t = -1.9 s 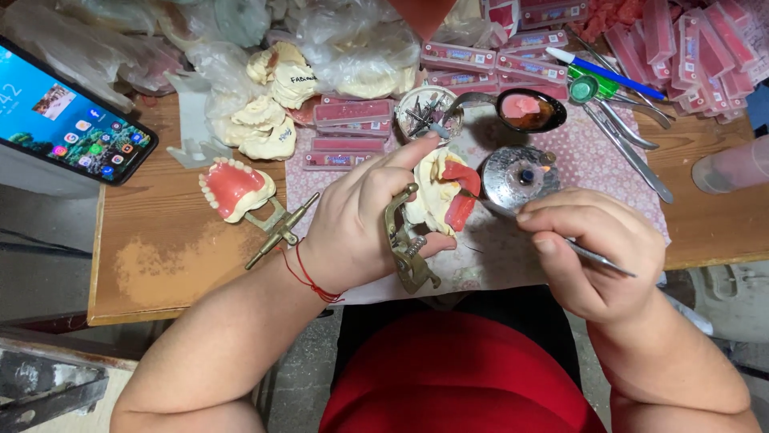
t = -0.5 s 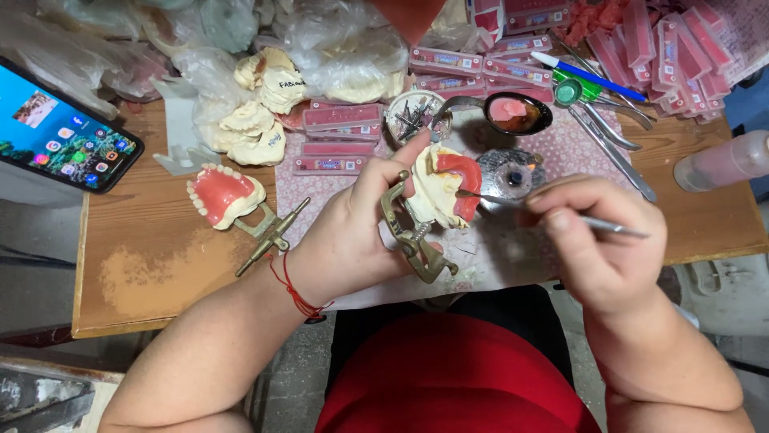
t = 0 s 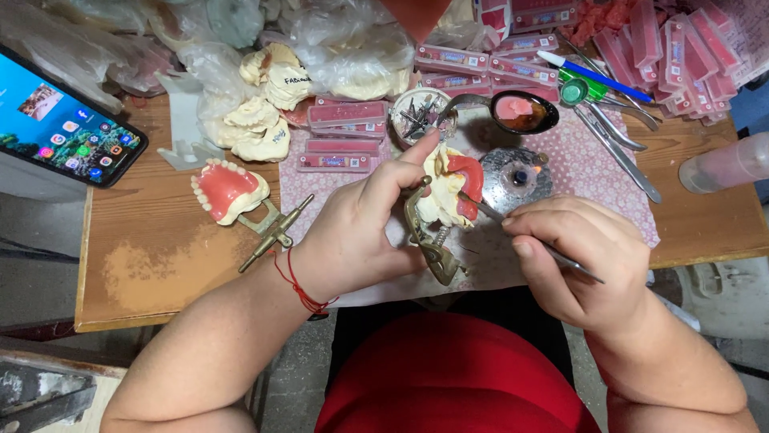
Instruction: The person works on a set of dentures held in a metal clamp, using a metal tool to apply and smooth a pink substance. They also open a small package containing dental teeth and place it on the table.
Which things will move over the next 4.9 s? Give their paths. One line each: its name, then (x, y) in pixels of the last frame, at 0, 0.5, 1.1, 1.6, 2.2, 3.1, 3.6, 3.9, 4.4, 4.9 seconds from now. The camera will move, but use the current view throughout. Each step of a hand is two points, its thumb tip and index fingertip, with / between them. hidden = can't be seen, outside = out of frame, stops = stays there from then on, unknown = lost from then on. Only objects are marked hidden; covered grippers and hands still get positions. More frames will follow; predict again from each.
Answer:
red wax lower denture cast in metal clamp: (442, 207) (440, 205) (444, 205) (444, 201) (447, 188) stops
thin metal wax spatula: (532, 238) (617, 133) (547, 209) (583, 219) (628, 150) (531, 235) (617, 145) (627, 163) (539, 232) (548, 249)
left hand: (427, 257)/(421, 183) (430, 254)/(418, 177) (420, 252)/(420, 183) (428, 233)/(425, 189) (437, 237)/(429, 193) (412, 209)/(435, 206) (434, 219)/(430, 198) (398, 209)/(424, 203) (399, 207)/(425, 205) (435, 239)/(418, 202)
right hand: (522, 238)/(512, 230) (638, 117)/(619, 124) (546, 206)/(531, 205) (569, 213)/(554, 203) (632, 137)/(615, 138) (523, 237)/(511, 230) (630, 132)/(612, 133) (632, 151)/(613, 151) (548, 239)/(531, 226) (555, 259)/(539, 246)

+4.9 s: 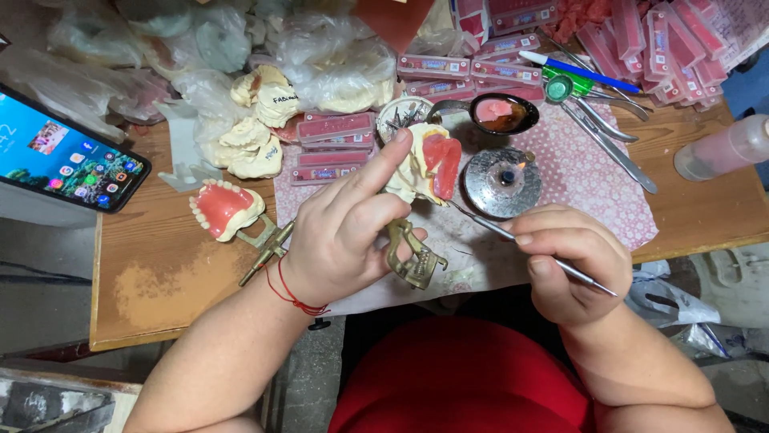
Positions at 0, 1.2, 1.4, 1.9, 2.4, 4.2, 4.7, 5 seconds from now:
red wax lower denture cast in metal clamp: (423, 190) (421, 192) (415, 192) (406, 187) (397, 188) (387, 229) (364, 210) (364, 210)
thin metal wax spatula: (531, 247) (531, 215) (627, 167) (611, 161) (579, 174) hidden hidden hidden
left hand: (414, 244)/(398, 208) (420, 233)/(397, 203) (418, 235)/(395, 187) (400, 223)/(374, 157) (392, 218)/(373, 137) (367, 198)/(349, 180) outside outside
right hand: (538, 256)/(523, 244) (540, 224)/(516, 208) (630, 155)/(610, 152) (629, 159)/(626, 148) (583, 190)/(591, 178) unknown

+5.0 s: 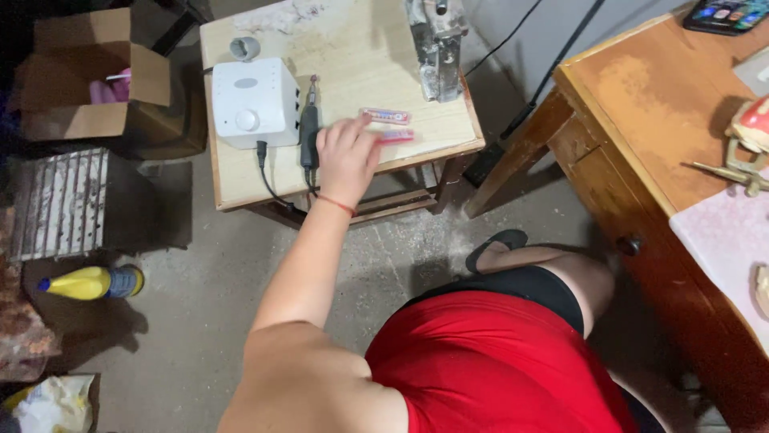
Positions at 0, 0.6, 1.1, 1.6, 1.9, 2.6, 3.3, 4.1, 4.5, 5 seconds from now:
clear case of front teeth on red strip: (392, 137) outside (754, 263) (738, 130) (727, 119) (709, 126) stops
clear case with long row of molar teeth: (386, 117) (386, 117) (386, 117) (386, 117) (386, 117) (399, 126) (648, 247) (692, 48) (654, 62) (740, 76)
left hand: (384, 147)/(383, 141) (654, 320)/(656, 276) (656, 287)/(651, 257) (680, 164)/(687, 107) (688, 149)/(702, 98) (397, 139)/(394, 110) (647, 265)/(643, 238) (688, 70)/(698, 18) (643, 73)/(650, 39) outside

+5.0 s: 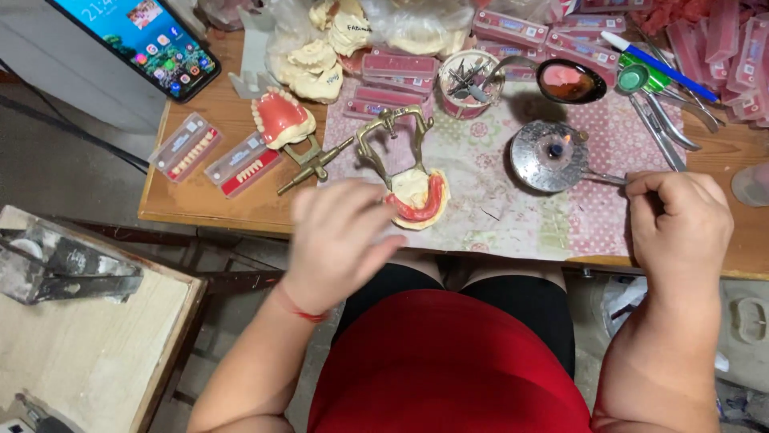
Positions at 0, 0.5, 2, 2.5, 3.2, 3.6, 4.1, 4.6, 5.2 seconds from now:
red wax lower denture cast in metal clamp: (408, 176) (409, 181) (425, 202) stops
thin metal wax spatula: (625, 182) (703, 163) (628, 199) (530, 256) (519, 257) (502, 263) (506, 269) (507, 267) (492, 269)
left hand: (400, 231)/(388, 207) (430, 242)/(424, 208) (453, 244)/(441, 193) (454, 240)/(443, 194) (454, 236)/(444, 194) (455, 237)/(444, 196) (460, 236)/(445, 192) stops
right hand: (641, 189)/(634, 190) (695, 189)/(683, 173) (617, 182)/(609, 175) (478, 241)/(509, 248) (463, 233)/(499, 250) (461, 237)/(489, 257) (458, 235)/(481, 255) (459, 235)/(481, 254) (454, 239)/(467, 253)

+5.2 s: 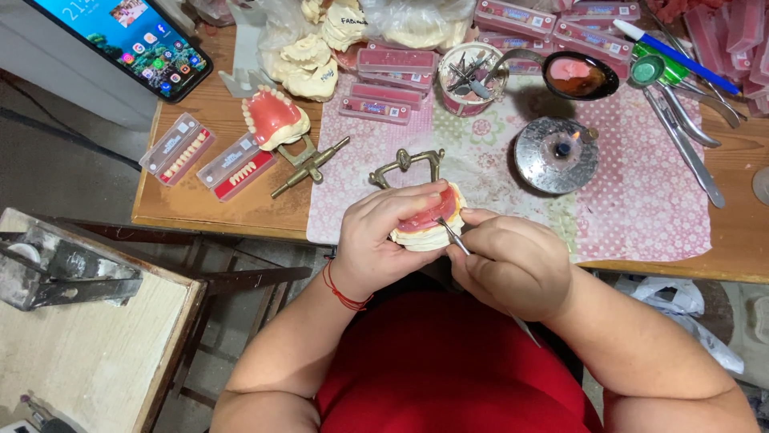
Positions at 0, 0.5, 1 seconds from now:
thin metal wax spatula: (489, 281) (484, 280) (507, 277)
right hand: (450, 248)/(464, 262) (449, 249)/(464, 261) (457, 243)/(487, 264)

